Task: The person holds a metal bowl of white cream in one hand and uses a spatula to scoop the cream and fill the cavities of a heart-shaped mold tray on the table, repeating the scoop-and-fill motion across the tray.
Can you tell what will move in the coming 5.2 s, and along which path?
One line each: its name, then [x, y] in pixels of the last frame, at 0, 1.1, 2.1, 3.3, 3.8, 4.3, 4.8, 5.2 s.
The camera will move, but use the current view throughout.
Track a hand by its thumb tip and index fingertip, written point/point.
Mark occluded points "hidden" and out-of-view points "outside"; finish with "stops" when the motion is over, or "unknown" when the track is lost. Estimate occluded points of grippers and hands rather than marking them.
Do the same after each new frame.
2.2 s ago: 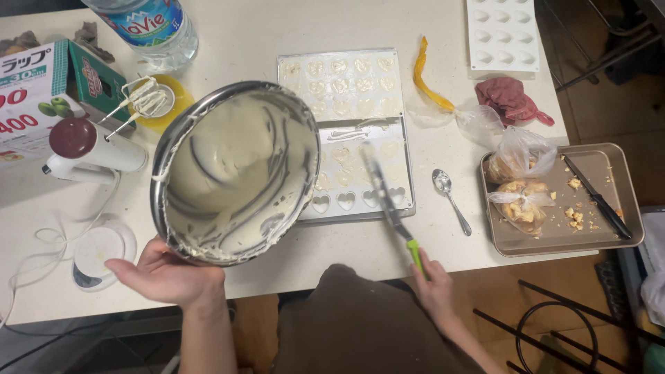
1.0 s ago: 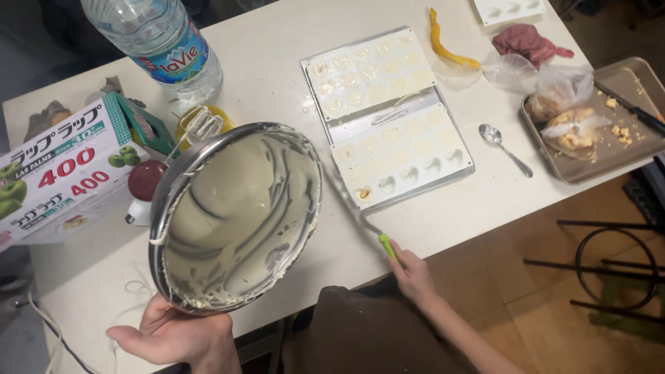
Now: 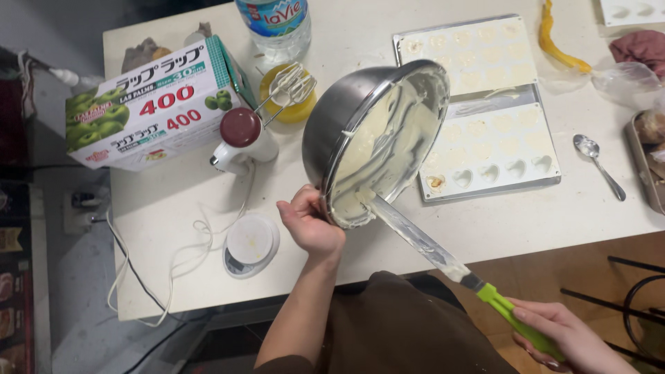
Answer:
metal bowl of white cream: [376, 143] [328, 157] [330, 174] [308, 197] [313, 195] [307, 196] [322, 176] [332, 188]
green-handled offset spatula: [457, 270] [483, 203] [484, 232] [465, 225] [480, 231] [430, 216] [466, 227] [529, 212]
left hand: [277, 205]/[320, 215] [241, 252]/[290, 243] [222, 244]/[279, 242] [197, 270]/[254, 259] [205, 265]/[260, 256] [193, 270]/[252, 256] [211, 233]/[263, 239] [231, 238]/[278, 234]
right hand: [514, 310]/[496, 306] [531, 252]/[530, 229] [508, 291]/[514, 272] [485, 284]/[490, 265] [494, 290]/[504, 272] [448, 267]/[453, 248] [489, 301]/[476, 281] [548, 276]/[534, 258]

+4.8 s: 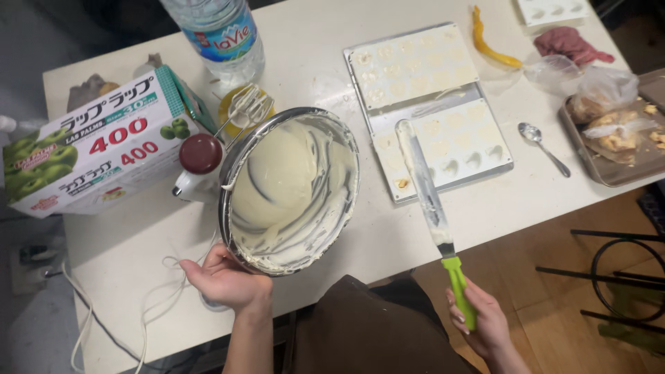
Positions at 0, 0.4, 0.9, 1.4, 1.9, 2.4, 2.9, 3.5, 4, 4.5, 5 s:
metal bowl of white cream: [290, 191] [301, 202] [339, 148] [311, 96] [324, 107] [354, 102] [327, 91] [303, 96] [329, 112] [330, 110] [343, 110]
green-handled offset spatula: [436, 221] [490, 199] [435, 188] [478, 195] [467, 188] [420, 167] [432, 177] [461, 201] [481, 181] [460, 197] [476, 158]
left hand: [178, 265]/[235, 263] [202, 268]/[251, 256] [247, 208]/[284, 204] [219, 168]/[259, 165] [216, 175]/[265, 181] [249, 152]/[290, 162] [235, 144]/[261, 127] [210, 151]/[235, 134] [240, 150]/[268, 133] [247, 155]/[272, 139] [266, 152]/[299, 134]
right hand: [468, 290]/[454, 272] [516, 256]/[501, 242] [500, 250]/[499, 227] [543, 239]/[533, 217] [544, 227]/[528, 209] [474, 225]/[468, 201] [482, 230]/[475, 210] [533, 250]/[529, 225] [549, 232]/[542, 207] [530, 251]/[516, 232] [532, 218]/[517, 199]

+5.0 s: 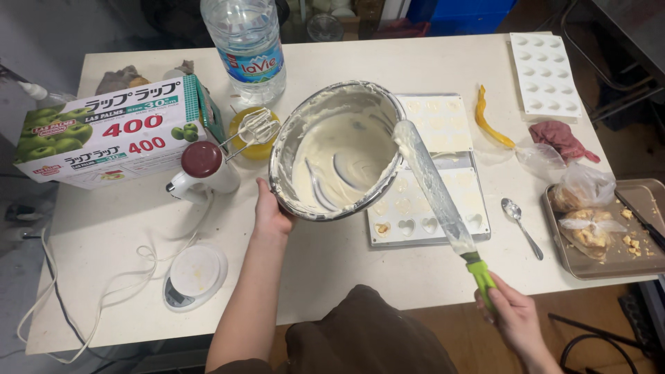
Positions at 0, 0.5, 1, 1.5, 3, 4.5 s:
metal bowl of white cream: [338, 151] [322, 166] [300, 183] [305, 177] [303, 183] [332, 203]
green-handled offset spatula: [452, 222] [486, 231] [456, 239] [460, 254] [393, 275] [478, 234]
left hand: [258, 172]/[293, 163] [234, 191]/[265, 184] [206, 222]/[241, 224] [211, 208]/[250, 210] [213, 198]/[251, 217] [258, 277]/[303, 261]
right hand: [491, 292]/[483, 270] [520, 310]/[514, 291] [488, 291]/[491, 273] [487, 307]/[488, 290] [454, 335]/[452, 311] [514, 279]/[513, 261]

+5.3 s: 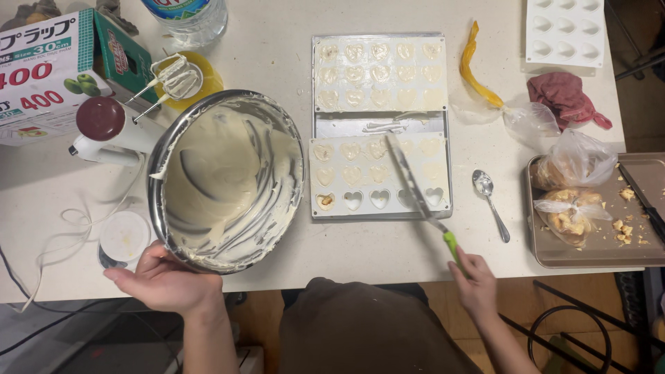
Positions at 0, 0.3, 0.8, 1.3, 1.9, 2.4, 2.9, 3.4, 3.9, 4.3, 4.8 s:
metal bowl of white cream: [226, 182] [210, 186] [198, 185] [207, 183] [217, 186] [219, 183] [179, 183] [174, 182] [233, 206] [221, 209] [174, 202]
green-handled offset spatula: [424, 208] [390, 218] [412, 220] [439, 215] [433, 211] [435, 211] [370, 228] [375, 229] [368, 214] [352, 229] [360, 232]
left hand: [111, 280]/[177, 255] [87, 289]/[157, 262] [73, 271]/[143, 248] [85, 267]/[153, 246] [99, 272]/[167, 253] [94, 268]/[164, 250] [45, 265]/[121, 249] [50, 254]/[117, 242] [147, 238]/[175, 236] [138, 247]/[169, 230] [103, 248]/[142, 248]
right hand: [449, 262]/[453, 243] [417, 268]/[418, 247] [433, 277]/[435, 261] [474, 275]/[471, 256] [463, 270]/[465, 252] [451, 269]/[458, 252] [394, 283]/[401, 263] [393, 286]/[402, 267] [397, 295]/[401, 268] [421, 278]/[412, 255] [442, 257]/[429, 238]

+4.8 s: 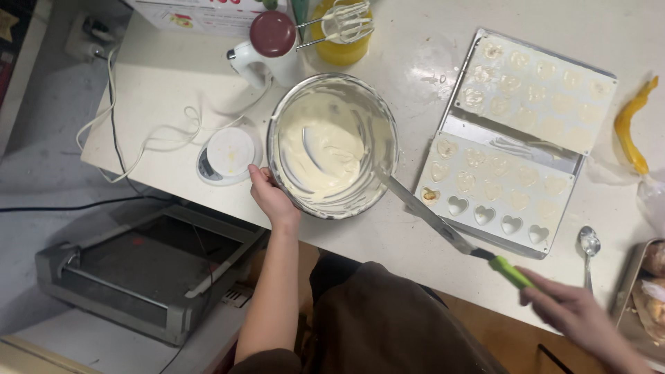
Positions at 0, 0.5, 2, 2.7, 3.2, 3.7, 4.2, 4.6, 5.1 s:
metal bowl of white cream: [331, 145] [351, 135] [375, 117] [375, 117] [375, 117] [359, 119] [361, 98] [376, 98] [364, 107]
green-handled offset spatula: [457, 240] [457, 206] [348, 182] [358, 186] [351, 177] [438, 220] [404, 207] [378, 224] [433, 281]
left hand: [242, 161]/[274, 174] [275, 156]/[307, 152] [256, 167]/[274, 157] [347, 228]/[359, 219] [296, 119]/[306, 120] [299, 93]/[312, 109] [290, 85]/[294, 106] [284, 85]/[298, 99] [285, 89]/[310, 86]
right hand: [531, 296]/[519, 272] [464, 278]/[462, 251] [333, 225]/[328, 216] [494, 281]/[484, 273] [326, 201]/[326, 208] [477, 288]/[492, 274] [432, 263]/[442, 247] [404, 278]/[405, 261] [447, 351]/[448, 334]

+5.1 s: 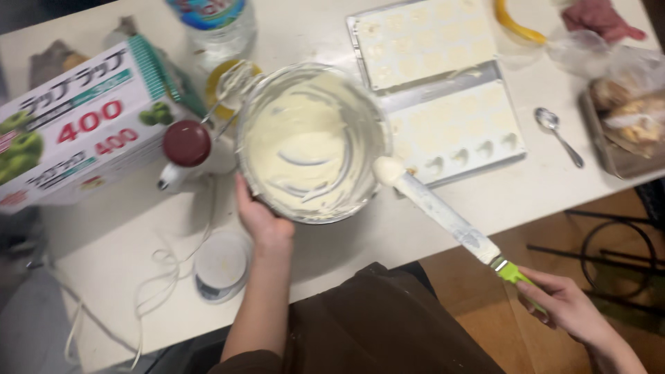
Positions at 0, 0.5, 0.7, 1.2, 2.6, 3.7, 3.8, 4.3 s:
metal bowl of white cream: [314, 144] [295, 162] [297, 163] [305, 168] [305, 171] stops
green-handled offset spatula: [468, 237] [480, 233] [481, 231] [496, 224] [458, 238] [444, 222] [451, 220] [461, 210]
left hand: [238, 177]/[255, 158] [225, 198]/[242, 180] [227, 199]/[244, 183] [237, 200]/[251, 186] [241, 207]/[256, 195] [228, 213]/[252, 203] stops
right hand: [520, 283]/[509, 268] [526, 277]/[529, 259] [529, 277]/[533, 260] [532, 278]/[533, 262] [494, 292]/[498, 271] [461, 263]/[465, 247] [465, 261]/[469, 246] [477, 257]/[473, 240]

